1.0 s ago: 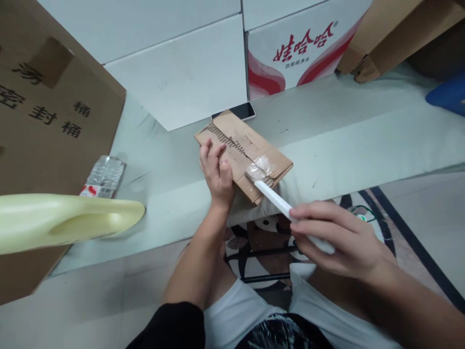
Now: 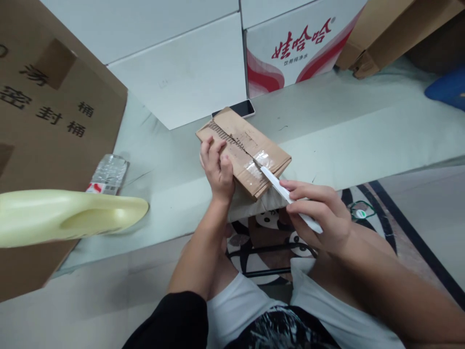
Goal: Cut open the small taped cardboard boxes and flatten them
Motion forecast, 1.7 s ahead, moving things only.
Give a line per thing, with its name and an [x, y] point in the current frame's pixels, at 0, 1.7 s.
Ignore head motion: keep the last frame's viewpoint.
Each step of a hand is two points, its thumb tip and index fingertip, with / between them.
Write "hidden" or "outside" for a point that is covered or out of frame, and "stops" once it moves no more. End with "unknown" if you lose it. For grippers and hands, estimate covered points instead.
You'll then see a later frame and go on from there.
small taped cardboard box: [244, 153] [232, 148]
white utility knife: [286, 195] [318, 151]
right hand: [290, 208]/[286, 215] [272, 176]/[265, 154]

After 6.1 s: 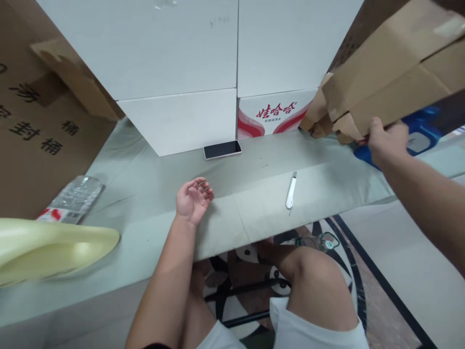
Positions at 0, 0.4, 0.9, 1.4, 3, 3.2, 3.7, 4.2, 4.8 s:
small taped cardboard box: [392, 73] [334, 103] [334, 103] [337, 100] [320, 113] stops
small taped cardboard box: [78, 82] [78, 82] [78, 82] [78, 82] [78, 82] [78, 82] [78, 82] [38, 127] [88, 155]
stack of flattened cardboard: [317, 116] [317, 116] [317, 116] [330, 106] [235, 144] stops
left hand: [195, 182]/[201, 181] [191, 178]/[197, 178] [175, 193]/[181, 192] [212, 177]/[213, 190] [203, 167]/[216, 179] [186, 171]/[202, 182] [145, 184]/[162, 194] [130, 190]/[148, 197] [73, 228]/[94, 235]
right hand: [370, 122]/[367, 120] [330, 126]/[329, 120] [331, 148]/[334, 148] [334, 118]/[335, 116] unknown

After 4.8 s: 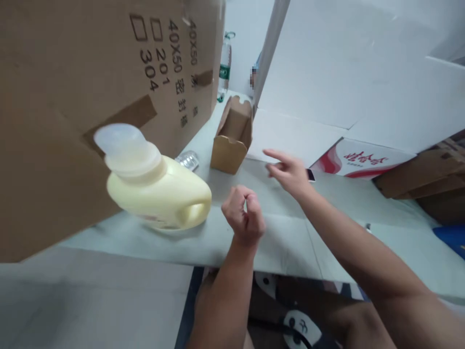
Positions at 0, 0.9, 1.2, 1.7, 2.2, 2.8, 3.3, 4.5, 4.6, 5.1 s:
small taped cardboard box: [232, 136] [236, 140] [295, 201] [338, 231] [343, 219] [348, 226] [316, 184] [368, 206] stops
left hand: [249, 193]/[257, 205] [240, 182]/[250, 198] [237, 181]/[249, 189] [309, 185]/[307, 185] [311, 182]/[297, 179] [315, 191]/[311, 191] [275, 171]/[273, 169] [330, 211]/[322, 195] [350, 226]/[345, 209] [355, 228]/[347, 213]
right hand: [263, 167]/[256, 156] [241, 161]/[234, 161] [335, 230]/[331, 240] [365, 250]/[368, 243] [365, 230]/[364, 217] [383, 246]/[364, 225] [335, 237]/[320, 217] [366, 240]/[365, 218] [370, 239]/[368, 216] [373, 248]/[363, 235]

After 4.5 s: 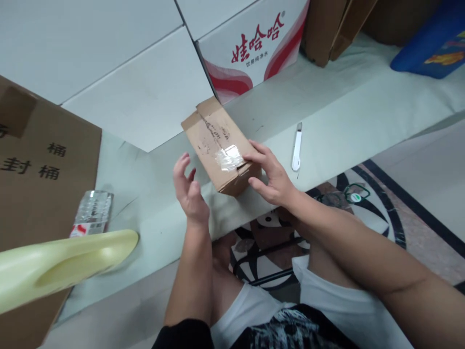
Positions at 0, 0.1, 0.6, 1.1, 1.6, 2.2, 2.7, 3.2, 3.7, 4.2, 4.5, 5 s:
white utility knife: [297, 147] [297, 147] [297, 145] [269, 162] [272, 166] [271, 167] [269, 162] [275, 163] [288, 160] [286, 161] [285, 162] [280, 167]
left hand: [198, 178]/[195, 160] [218, 183]/[218, 161] [221, 183]/[226, 162] [221, 183]/[227, 164] [221, 183]/[226, 163] [222, 184]/[226, 164] [222, 183]/[227, 164] [223, 184]/[227, 164] [222, 183]/[227, 164] [223, 184]/[223, 163] [239, 183]/[205, 155] [237, 180]/[211, 155]
right hand: [249, 181]/[241, 155] [256, 175]/[248, 147] [294, 163]/[289, 151] [299, 176]/[286, 161] [295, 172]/[281, 166] [274, 182]/[272, 165] [287, 170]/[277, 162] [297, 164]/[283, 160] [315, 154]/[294, 157] [310, 157]/[293, 157] [298, 168]/[292, 156] [288, 176]/[286, 165]

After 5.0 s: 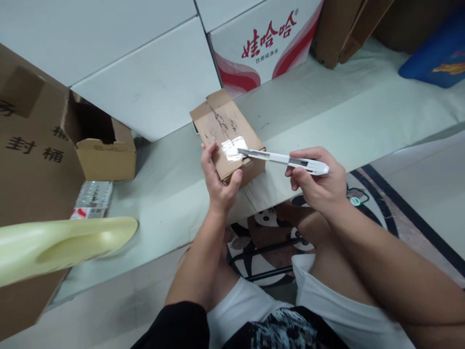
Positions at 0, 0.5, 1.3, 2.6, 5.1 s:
small taped cardboard box: [228, 137] [232, 137] [215, 134] [251, 136] [222, 157]
white utility knife: [284, 160] [293, 164] [283, 148] hidden hidden
left hand: [240, 173]/[216, 146] [242, 173]/[219, 143] [181, 161]/[195, 143] [211, 163]/[212, 154] [171, 164]/[181, 159]
right hand: [292, 169]/[290, 160] [302, 159]/[295, 161] [283, 158]/[279, 150] [266, 169]/[280, 151] [281, 177]/[280, 170]

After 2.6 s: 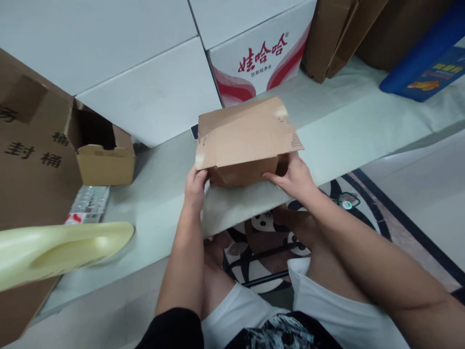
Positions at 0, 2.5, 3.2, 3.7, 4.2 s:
small taped cardboard box: [247, 142] [219, 162] outside [412, 12] [358, 12]
left hand: [208, 168]/[210, 160] [170, 170]/[180, 165] [173, 173]/[173, 170] [176, 173]/[178, 173] [190, 167]/[190, 170]
right hand: [261, 174]/[274, 157] [274, 181]/[274, 174] outside unknown

